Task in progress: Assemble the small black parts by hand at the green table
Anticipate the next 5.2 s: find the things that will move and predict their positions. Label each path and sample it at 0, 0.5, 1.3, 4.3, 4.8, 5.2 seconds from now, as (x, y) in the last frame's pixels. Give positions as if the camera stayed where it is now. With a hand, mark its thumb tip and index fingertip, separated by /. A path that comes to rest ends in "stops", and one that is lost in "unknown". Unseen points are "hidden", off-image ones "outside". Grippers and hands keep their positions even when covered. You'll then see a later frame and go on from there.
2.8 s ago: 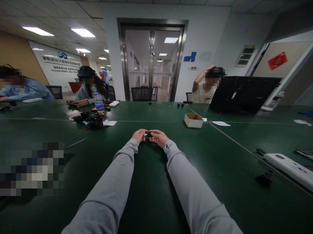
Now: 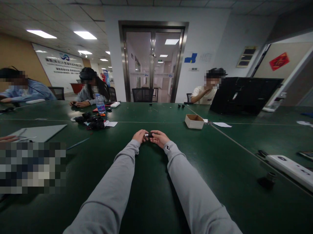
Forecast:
small black cylindrical part: (149, 135) (149, 135) (148, 135) (25, 199) stops
small black cylindrical part: (270, 177) (270, 177) (270, 177) (154, 134) stops
left hand: (146, 131)/(148, 133) (146, 131)/(147, 134) (148, 132)/(147, 133) (152, 132)/(151, 128) (150, 136)/(151, 134) (149, 135)/(150, 134)

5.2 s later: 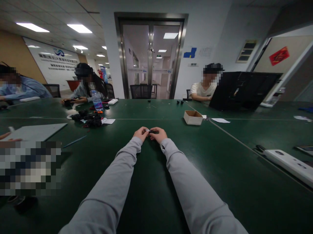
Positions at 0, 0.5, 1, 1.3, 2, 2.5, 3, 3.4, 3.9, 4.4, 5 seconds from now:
left hand: (147, 132)/(148, 131) (147, 132)/(147, 131) (146, 128)/(144, 137) (146, 128)/(145, 136) (146, 128)/(145, 137) (145, 127)/(146, 135) (145, 128)/(146, 137) (147, 128)/(147, 133) (147, 127)/(146, 135) (147, 128)/(146, 135) (148, 129)/(147, 128)

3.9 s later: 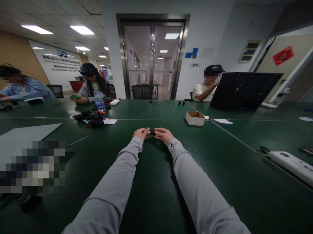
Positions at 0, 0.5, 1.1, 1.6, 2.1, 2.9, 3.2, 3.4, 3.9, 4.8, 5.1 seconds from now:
left hand: (149, 128)/(148, 135) (149, 128)/(148, 135) (151, 129)/(149, 128) stops

